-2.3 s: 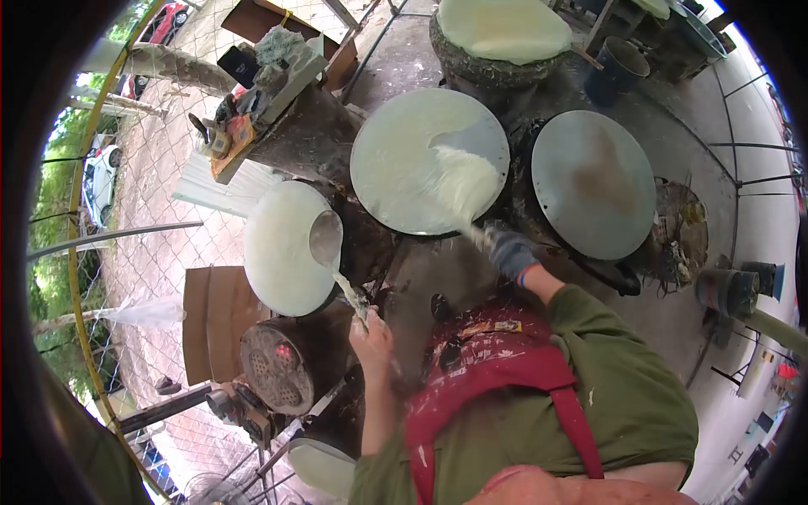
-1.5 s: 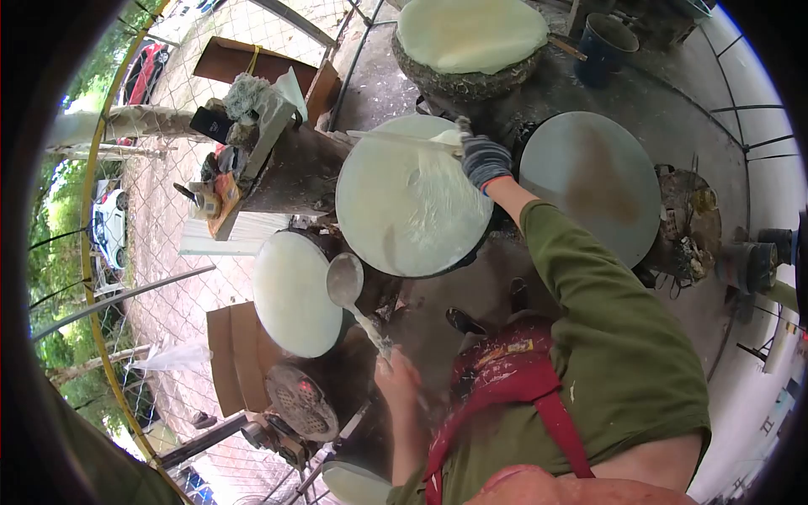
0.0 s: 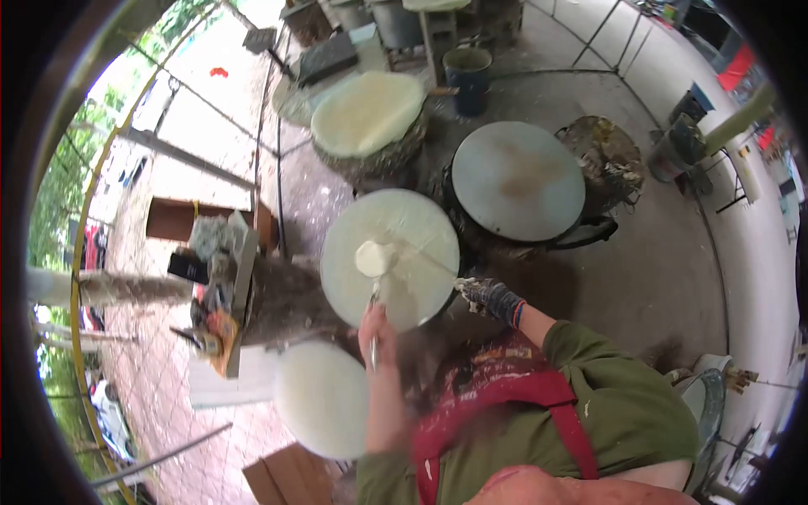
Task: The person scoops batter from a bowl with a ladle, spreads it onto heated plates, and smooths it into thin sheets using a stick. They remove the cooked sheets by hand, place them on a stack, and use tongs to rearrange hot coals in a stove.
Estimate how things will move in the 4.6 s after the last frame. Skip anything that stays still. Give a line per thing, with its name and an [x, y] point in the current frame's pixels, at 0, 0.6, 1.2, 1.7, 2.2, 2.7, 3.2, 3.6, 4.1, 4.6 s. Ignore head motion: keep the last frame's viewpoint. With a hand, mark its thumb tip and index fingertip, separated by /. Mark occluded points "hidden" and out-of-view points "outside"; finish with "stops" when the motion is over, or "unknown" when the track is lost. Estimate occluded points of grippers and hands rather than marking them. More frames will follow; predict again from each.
metal ladle: [375, 288] [524, 137] [457, 151] [455, 210] [497, 219] [498, 240] [487, 236] [504, 223] [558, 236] [530, 293]
flat wooden spreading stick: [432, 261] [567, 147] [557, 150] [529, 155] [536, 157] [514, 143] [515, 178] [518, 181] [563, 183] [557, 186]
left hand: [369, 307]/[378, 304] [526, 151]/[536, 161] [489, 185]/[490, 185] [490, 244]/[489, 249] [537, 241]/[540, 245] [540, 260]/[543, 264] [521, 254]/[519, 261] [529, 252]/[522, 257] [581, 268]/[575, 271] [565, 324]/[568, 326]
right hand: [462, 292]/[460, 291] [593, 199]/[590, 191] [580, 182]/[577, 180] [566, 189]/[561, 187] [572, 162]/[564, 158] [557, 153]/[548, 150] [560, 161]/[553, 161] [560, 165]/[552, 166] [591, 214]/[586, 219] [574, 224]/[569, 235]

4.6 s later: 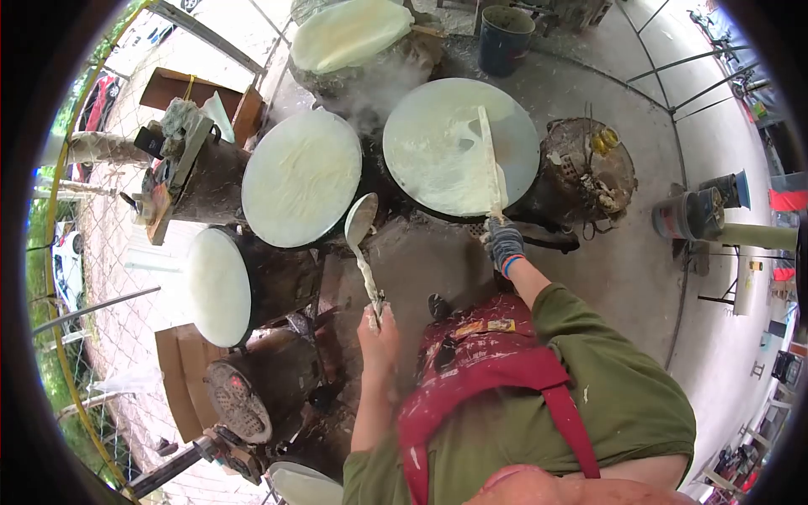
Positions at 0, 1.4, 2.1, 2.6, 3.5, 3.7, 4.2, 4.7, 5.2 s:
metal ladle: [364, 259] [469, 201] [489, 177] [474, 153] [453, 228] [384, 361] outside outside outside
flat wooden spreading stick: [490, 164] [489, 88] [521, 165] [542, 181] [515, 208] [464, 283] [304, 440] outside outside
thin round cooked sheet: [307, 486] [307, 486] [307, 486] [307, 486] [307, 486] [307, 486] [307, 486] [307, 486] outside
left hand: [388, 309]/[392, 312] [501, 247]/[498, 248] [516, 219]/[518, 223] [482, 162]/[485, 170] [455, 267]/[478, 260] [400, 385]/[417, 376] outside outside outside
right hand: [488, 213]/[481, 222] [523, 118]/[523, 114] [554, 192]/[547, 188] [557, 222]/[554, 218] [546, 227]/[541, 213] [528, 271]/[522, 261] [347, 431]/[342, 426] outside outside

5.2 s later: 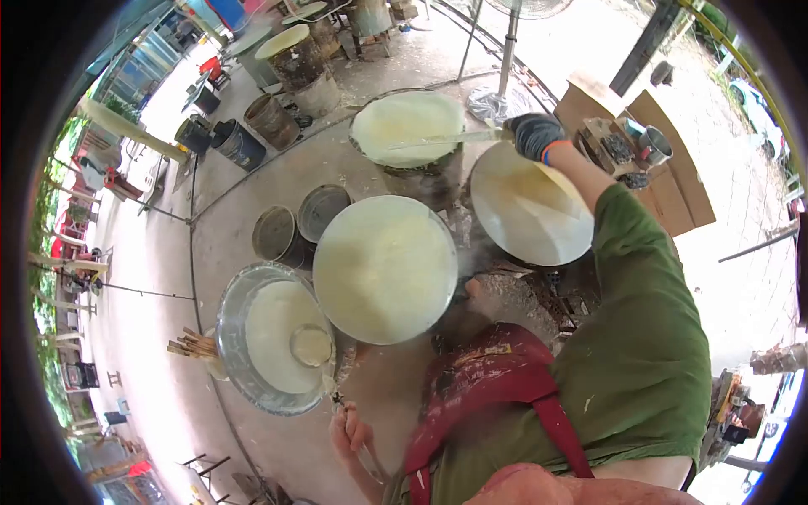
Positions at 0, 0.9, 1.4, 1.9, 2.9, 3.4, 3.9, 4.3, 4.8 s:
metal ladle: [327, 379] [302, 364] [267, 363] [298, 331] [222, 388] [381, 297] [583, 183] [518, 146] [450, 181]
flat wooden spreading stick: [448, 139] [459, 83] [427, 121] [378, 317] [372, 351] [531, 301] [613, 212] [582, 195] [551, 174]
thin round cooked sheet: [530, 189] [407, 130] stops
left hand: [336, 412]/[351, 408] [321, 401]/[330, 398] [283, 387]/[291, 390] [296, 350]/[295, 353] [222, 397]/[229, 398] [352, 307]/[366, 318] [582, 191]/[584, 205] [532, 178]/[521, 178] [453, 222]/[453, 224]
right hand: [518, 136]/[510, 128] [447, 116]/[455, 115] [436, 165]/[441, 159] [397, 382]/[403, 371] [415, 415]/[414, 401] [519, 378]/[523, 366] [611, 271]/[612, 268] [580, 240]/[581, 240] [568, 219]/[570, 221]

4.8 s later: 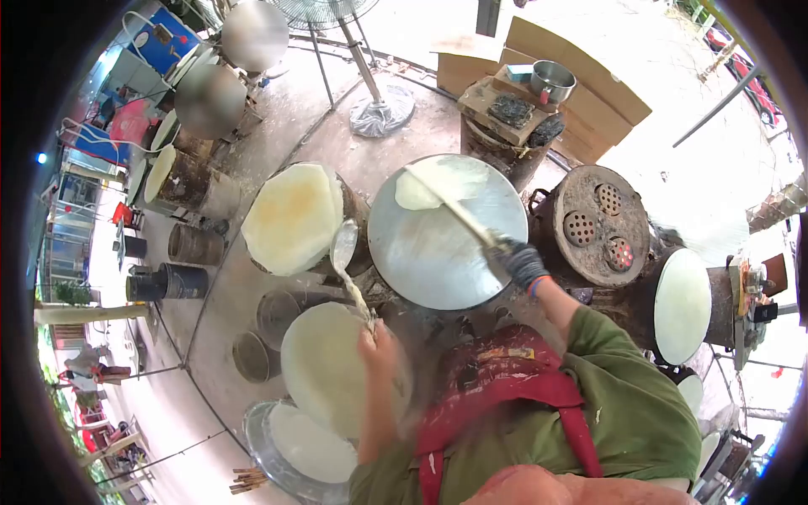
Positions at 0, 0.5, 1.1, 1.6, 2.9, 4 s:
metal ladle: [352, 284] [356, 328] [390, 335] [379, 323] [355, 373] [438, 363]
flat wooden spreading stick: [451, 206] [465, 192] [440, 220] [433, 202] [438, 287] [498, 273]
left hand: [377, 324]/[379, 324] [386, 355]/[388, 358] [419, 362]/[422, 369] [407, 346]/[407, 355] [383, 410]/[387, 406] [467, 390]/[472, 389]
right hand: [492, 248]/[496, 244] [507, 225]/[501, 224] [495, 218]/[489, 217] [490, 202]/[488, 200] [449, 318]/[454, 316] [534, 282]/[534, 275]

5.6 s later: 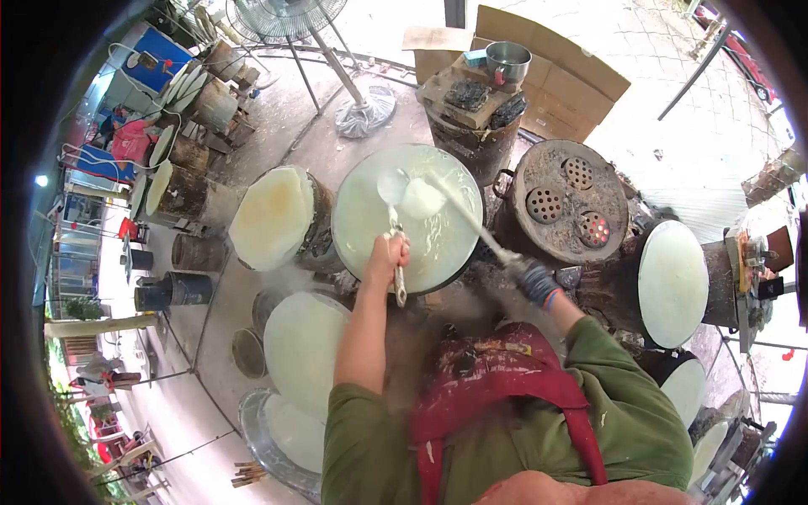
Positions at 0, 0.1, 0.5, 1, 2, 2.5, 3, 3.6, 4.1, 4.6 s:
metal ladle: [395, 223] [399, 242] [393, 265] [317, 395] [303, 499] [283, 491] outside outside outside outside
flat wooden spreading stick: [470, 217] [454, 250] [423, 238] [449, 302] [427, 449] outside outside outside outside outside
left hand: [401, 234]/[406, 244] [406, 250]/[413, 257] [385, 284]/[393, 285] [323, 426]/[331, 424] outside [308, 503]/[307, 496] outside outside outside outside
right hand: [504, 261]/[500, 265] [483, 275]/[479, 280] [478, 270]/[472, 268] [487, 318]/[487, 311] [458, 485]/[464, 472] outside outside outside outside outside

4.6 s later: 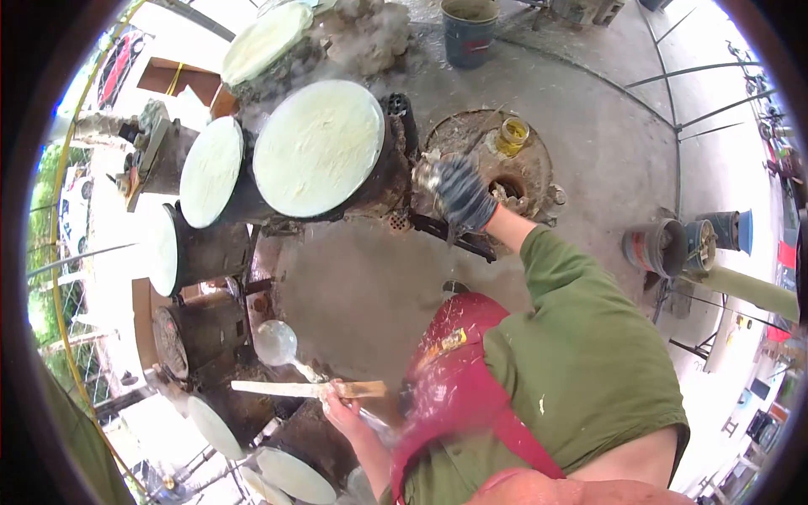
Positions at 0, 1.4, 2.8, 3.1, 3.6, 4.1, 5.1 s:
metal ladle: [304, 369] [340, 365] [325, 406] [349, 420] [362, 409] [350, 410] [236, 470]
flat wooden spreading stick: [308, 389] [337, 377] [328, 420] [353, 433] [366, 424] [357, 427] [246, 479]
long metal tongs: [449, 227] [464, 256] [550, 228] [551, 188] [568, 168] [575, 195] [188, 286]
dark coal briquette: hidden [397, 266] [433, 347] [512, 291] [548, 263] [529, 302] hidden
left hand: [323, 392]/[334, 384] [343, 385]/[353, 385] [351, 426]/[362, 421] [358, 433]/[371, 425] [376, 422]/[388, 415] [365, 429]/[373, 421] [249, 478]/[250, 473]
right hand: [438, 187]/[419, 176] [413, 262]/[433, 241] [632, 399]/[658, 367] [652, 299]/[671, 274] [700, 252]/[702, 198] [717, 272]/[699, 203] [105, 421]/[96, 407]

